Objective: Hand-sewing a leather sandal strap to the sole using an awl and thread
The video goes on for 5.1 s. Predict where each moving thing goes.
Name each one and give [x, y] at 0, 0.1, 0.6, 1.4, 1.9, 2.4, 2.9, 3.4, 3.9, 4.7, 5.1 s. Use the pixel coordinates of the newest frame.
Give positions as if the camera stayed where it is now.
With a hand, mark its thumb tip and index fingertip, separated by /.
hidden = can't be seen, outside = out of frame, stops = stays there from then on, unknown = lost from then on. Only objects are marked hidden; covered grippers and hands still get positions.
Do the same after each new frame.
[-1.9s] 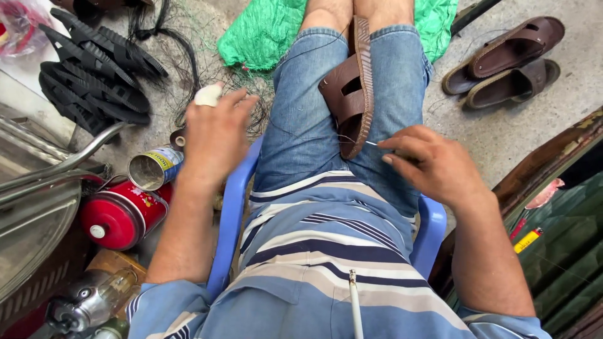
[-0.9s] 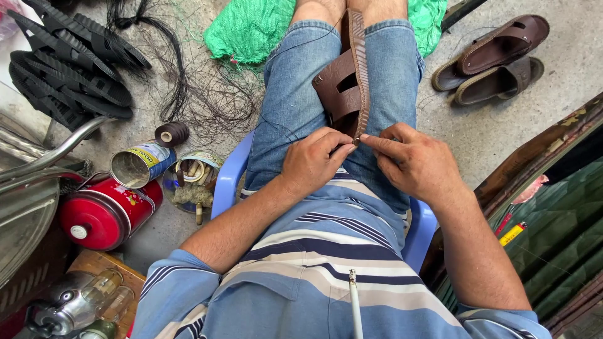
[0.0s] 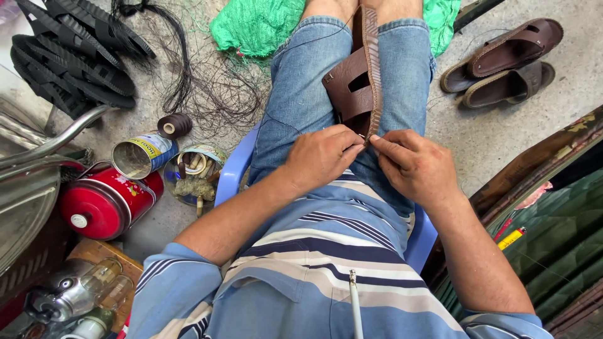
sewing awl with wooden handle: [375, 141] [374, 141] [377, 140] [377, 143] [396, 147] [416, 152] [405, 153] [544, 155] [395, 147] [410, 152] [521, 125]
dark stitching thread: [362, 140] [355, 147] [356, 134] [358, 140] [386, 141] [378, 144] [352, 141] [346, 138] [349, 139] [373, 142] [357, 136]
left hand: [357, 147]/[358, 145] [344, 150]/[343, 149] [352, 137]/[355, 118] [355, 149]/[369, 123] [352, 133]/[362, 125] [355, 151]/[363, 121] [337, 152]/[345, 124] [330, 125]/[335, 125] [333, 149]/[332, 150] [354, 142]/[363, 129] [114, 22]/[127, 24]
right hand: [380, 154]/[373, 142] [381, 154]/[374, 143] [380, 151]/[378, 141] [391, 161]/[378, 143] [414, 175]/[408, 138] [393, 147]/[393, 135] [377, 149]/[376, 157] [526, 117]/[523, 131] [376, 144]/[378, 132] [384, 150]/[383, 146] [502, 106]/[498, 86]

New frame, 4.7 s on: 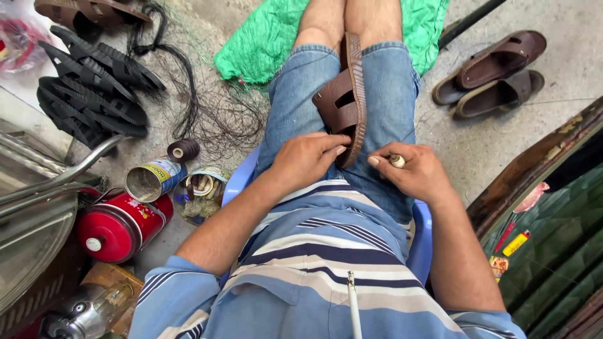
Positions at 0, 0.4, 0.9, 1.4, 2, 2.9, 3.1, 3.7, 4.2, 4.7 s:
sewing awl with wooden handle: [397, 160] [491, 128] [378, 135] [386, 131] [371, 156] [346, 170] [345, 172] [342, 174] [348, 177] [349, 179]
dark stitching thread: [362, 153] [342, 148] [342, 151] [342, 150] [270, 157] [336, 151] stops
left hand: [344, 154]/[352, 142] [128, 64]/[140, 65] [323, 148]/[321, 133] [97, 127]/[107, 126] [342, 189]/[343, 163] [335, 148]/[332, 137] [334, 148]/[332, 138] [333, 149]/[331, 139] [332, 152]/[331, 140] [329, 149]/[330, 141]
right hand: [372, 160]/[371, 156] [471, 112]/[467, 95] [356, 131]/[374, 104] [367, 137]/[372, 102] [355, 153]/[362, 124] [335, 176]/[342, 150] [335, 176]/[342, 151] [339, 177]/[339, 154] [336, 178]/[341, 154] [335, 180]/[340, 155]

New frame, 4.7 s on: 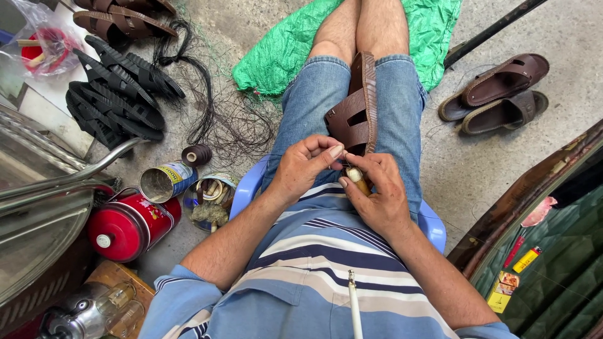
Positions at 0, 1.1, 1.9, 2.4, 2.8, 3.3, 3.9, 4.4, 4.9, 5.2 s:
sewing awl with wooden handle: [356, 176] [379, 169] [375, 168] [374, 167] [377, 173] [390, 175] [404, 176] [385, 175] [388, 175] [390, 174]
dark stitching thread: [343, 153] [285, 155] [289, 158] [361, 168] [369, 167] [390, 165] [373, 170] [347, 165] stops
left hand: [338, 149]/[340, 142] [358, 168]/[359, 164] [362, 169]/[364, 165] [356, 170]/[358, 166] [360, 167]/[368, 160] [361, 163]/[381, 148] [354, 174]/[366, 148] [339, 181]/[351, 146] [342, 162]/[346, 158] [341, 170]/[345, 168]
right hand: [343, 178]/[349, 153] [384, 179]/[377, 165] [384, 181]/[372, 163] [381, 178]/[372, 164] [382, 179]/[372, 164] [412, 194]/[402, 166] [380, 174]/[380, 169] [362, 177]/[355, 171] [571, 148]/[566, 145] [378, 173]/[381, 154]

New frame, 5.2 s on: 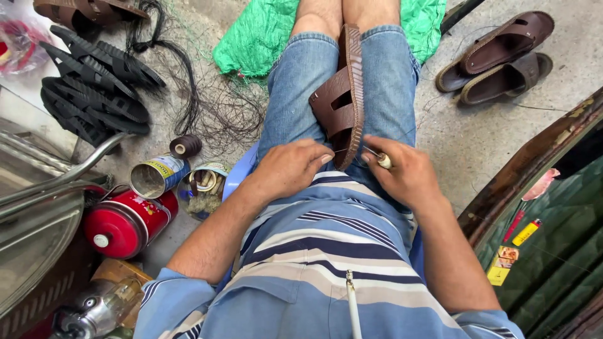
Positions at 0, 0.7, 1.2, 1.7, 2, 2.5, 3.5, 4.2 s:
sewing awl with wooden handle: [383, 159] [395, 160] [375, 151] [368, 154] [368, 150] [370, 149] [368, 151] [407, 156]
dark stitching thread: [339, 151] [360, 157] [337, 140] [291, 140] [291, 138] [345, 153] [353, 146] [373, 146]
left hand: [329, 159]/[334, 156] [345, 159]/[352, 139] [168, 115]/[156, 96] [351, 155]/[350, 151] [358, 154]/[359, 150] [337, 160]/[338, 158] [349, 155]/[365, 136] [350, 159]/[365, 134]
right hand: [370, 158]/[372, 138] [369, 160]/[371, 156] [379, 168]/[365, 149] [378, 169]/[365, 151] [379, 166]/[365, 149] [374, 160]/[365, 149] [377, 169]/[366, 150] [380, 150]/[381, 144]

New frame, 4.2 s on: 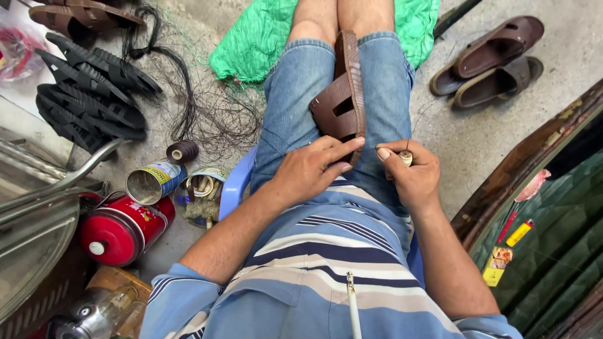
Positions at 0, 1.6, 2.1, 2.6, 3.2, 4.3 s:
sewing awl with wooden handle: [404, 157] hidden [388, 154] [391, 164] [374, 153] [369, 150]
dark stitching thread: [371, 148] [338, 153] [354, 146] [358, 159] [333, 147] [281, 130]
left hand: [348, 161]/[362, 136] [325, 159]/[332, 148] [339, 169]/[341, 142] [347, 166]/[352, 158] [300, 131]/[287, 106] [352, 156]/[355, 149]
right hand: [378, 151]/[378, 145] [510, 137]/[514, 116] [363, 151]/[362, 143] [368, 165]/[363, 148] [374, 163]/[365, 148] [373, 161]/[364, 147]

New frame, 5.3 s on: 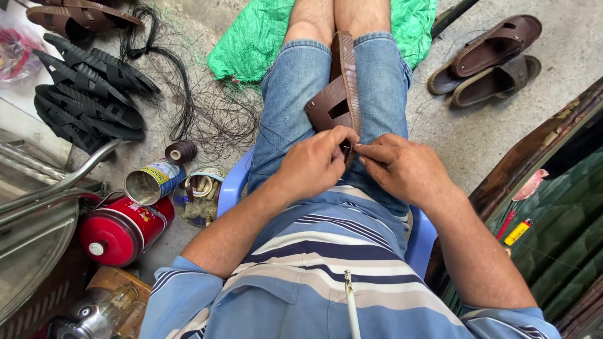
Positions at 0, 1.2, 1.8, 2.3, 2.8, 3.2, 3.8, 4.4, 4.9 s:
sewing awl with wooden handle: [361, 153] [395, 148] [356, 160] [596, 121] [389, 151] [395, 163] [372, 151] [367, 149] [364, 147]
dark stitching thread: [345, 147] [377, 141] [326, 150] [337, 149] [344, 150] [356, 156] [299, 135] [275, 137] [275, 138]
left hand: [341, 159]/[355, 139] [360, 144]/[349, 134] [335, 164]/[335, 137] [324, 161]/[329, 150] [334, 166]/[334, 144] [342, 163]/[343, 141] [238, 110]/[237, 107] [354, 151]/[355, 146] [349, 151]/[350, 144]
right hand: [366, 164]/[359, 150] [379, 147]/[375, 153] [345, 163]/[339, 151] [595, 94]/[581, 83] [368, 153]/[361, 145] [372, 165]/[371, 160] [376, 161]/[365, 146] [374, 162]/[366, 149] [372, 157]/[359, 143]

